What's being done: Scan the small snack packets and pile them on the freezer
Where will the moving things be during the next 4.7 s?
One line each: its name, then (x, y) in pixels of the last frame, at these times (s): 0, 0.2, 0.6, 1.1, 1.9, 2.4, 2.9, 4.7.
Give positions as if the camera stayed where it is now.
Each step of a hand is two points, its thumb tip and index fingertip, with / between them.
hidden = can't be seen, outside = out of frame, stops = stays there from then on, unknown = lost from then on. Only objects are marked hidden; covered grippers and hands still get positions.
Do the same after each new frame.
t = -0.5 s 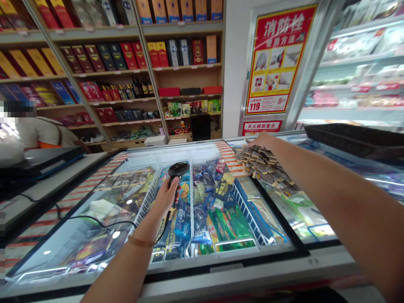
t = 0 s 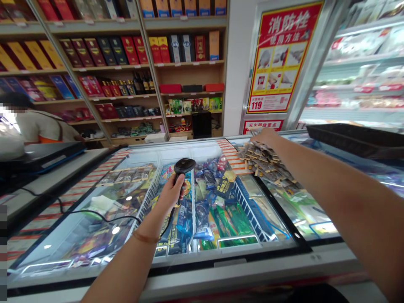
black corded barcode scanner: (183, 168) (183, 168) (187, 169) (192, 170) (183, 169) (87, 177) (130, 169) (184, 170)
small yellow-edged snack packet: (256, 132) (237, 126) (210, 161) (208, 157) (206, 160) (143, 172) hidden hidden
left hand: (186, 174)/(183, 181) (185, 174)/(183, 181) (188, 176)/(186, 183) (191, 179)/(188, 187) (184, 173)/(182, 181) (89, 179)/(94, 190) (130, 169)/(134, 181) (185, 175)/(184, 183)
right hand: (249, 139)/(257, 134) (224, 130)/(231, 133) (210, 153)/(210, 159) (209, 152)/(212, 154) (206, 159)/(209, 157) (144, 168)/(147, 166) (167, 168)/(164, 163) (235, 137)/(239, 134)

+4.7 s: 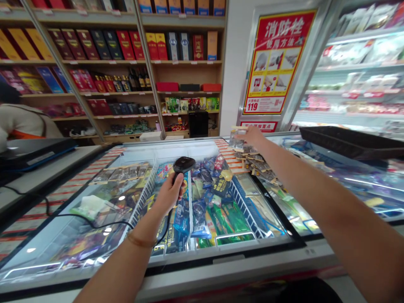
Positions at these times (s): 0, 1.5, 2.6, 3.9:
black corded barcode scanner: (182, 167) (195, 174) (94, 166) (186, 160)
small yellow-edged snack packet: (238, 137) (209, 155) (134, 170) hidden
left hand: (184, 173)/(182, 181) (195, 182)/(191, 189) (96, 165)/(102, 176) (187, 167)/(185, 173)
right hand: (233, 136)/(237, 133) (208, 154)/(208, 153) (134, 165)/(138, 160) (218, 140)/(219, 142)

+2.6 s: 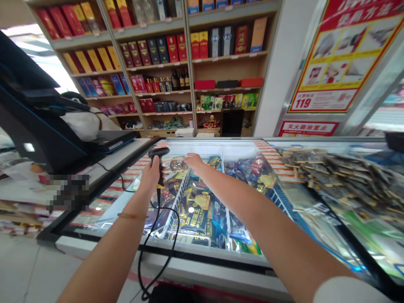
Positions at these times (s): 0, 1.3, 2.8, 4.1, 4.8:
black corded barcode scanner: (158, 156) (237, 160) (243, 173) (149, 165) (232, 166)
small yellow-edged snack packet: hidden (267, 145) (250, 155) (173, 164) hidden
left hand: (159, 155)/(162, 165) (241, 167)/(234, 172) (246, 183)/(238, 188) (151, 162)/(154, 172) (235, 167)/(229, 176)
right hand: (180, 157)/(183, 154) (266, 141)/(267, 143) (252, 153)/(252, 152) (179, 154)/(180, 153) (322, 146)/(322, 143)

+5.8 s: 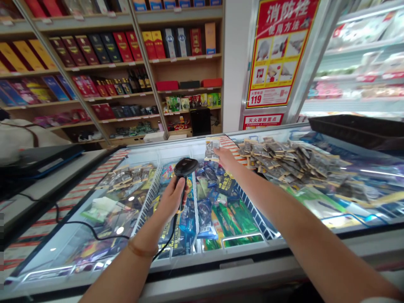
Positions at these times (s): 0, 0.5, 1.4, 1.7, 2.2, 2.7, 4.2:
black corded barcode scanner: (184, 170) (193, 171) (198, 174) (174, 170) (65, 185) (79, 187) (193, 168)
small yellow-edged snack packet: (212, 150) (206, 153) (207, 155) (204, 160) (127, 178) (122, 179) hidden
left hand: (186, 177)/(185, 184) (193, 180)/(191, 188) (199, 183)/(195, 190) (176, 170)/(176, 182) (64, 184)/(78, 194) (75, 188)/(90, 196) (196, 174)/(195, 182)
right hand: (212, 148)/(210, 148) (207, 156)/(209, 153) (208, 156)/(211, 153) (204, 159)/(208, 157) (126, 178)/(133, 178) (124, 175)/(123, 174) (214, 148)/(216, 150)

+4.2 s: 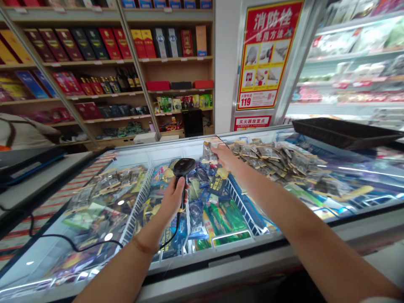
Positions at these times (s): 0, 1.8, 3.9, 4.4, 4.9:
black corded barcode scanner: (183, 170) (93, 185) (183, 172) (188, 174) (193, 177)
small yellow-edged snack packet: (210, 152) (136, 176) hidden hidden hidden
left hand: (186, 176)/(185, 184) (95, 188)/(100, 198) (187, 178)/(185, 186) (191, 183)/(189, 189) (195, 185)/(192, 191)
right hand: (205, 150)/(207, 151) (136, 170)/(143, 174) unknown

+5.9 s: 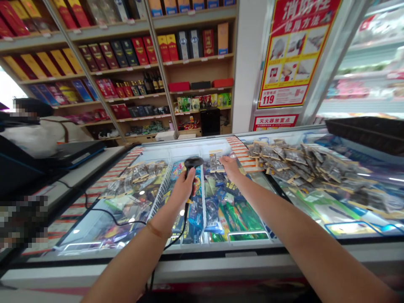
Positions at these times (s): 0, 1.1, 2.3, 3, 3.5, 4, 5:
black corded barcode scanner: (193, 166) (149, 171) (199, 167) (202, 169) (209, 171) (215, 172) (168, 158)
small yellow-edged snack packet: hidden hidden hidden (226, 161) (226, 156) (221, 153) (198, 158)
left hand: (196, 168)/(193, 177) (151, 172)/(154, 181) (203, 171)/(202, 178) (206, 173)/(204, 181) (212, 177)/(209, 185) (218, 181)/(213, 187) (171, 161)/(171, 170)
right hand: (215, 157)/(216, 160) (176, 167)/(173, 164) (257, 148)/(259, 147) (222, 170)/(230, 165) (227, 155)/(224, 155) (222, 152)/(221, 151) (196, 161)/(197, 159)

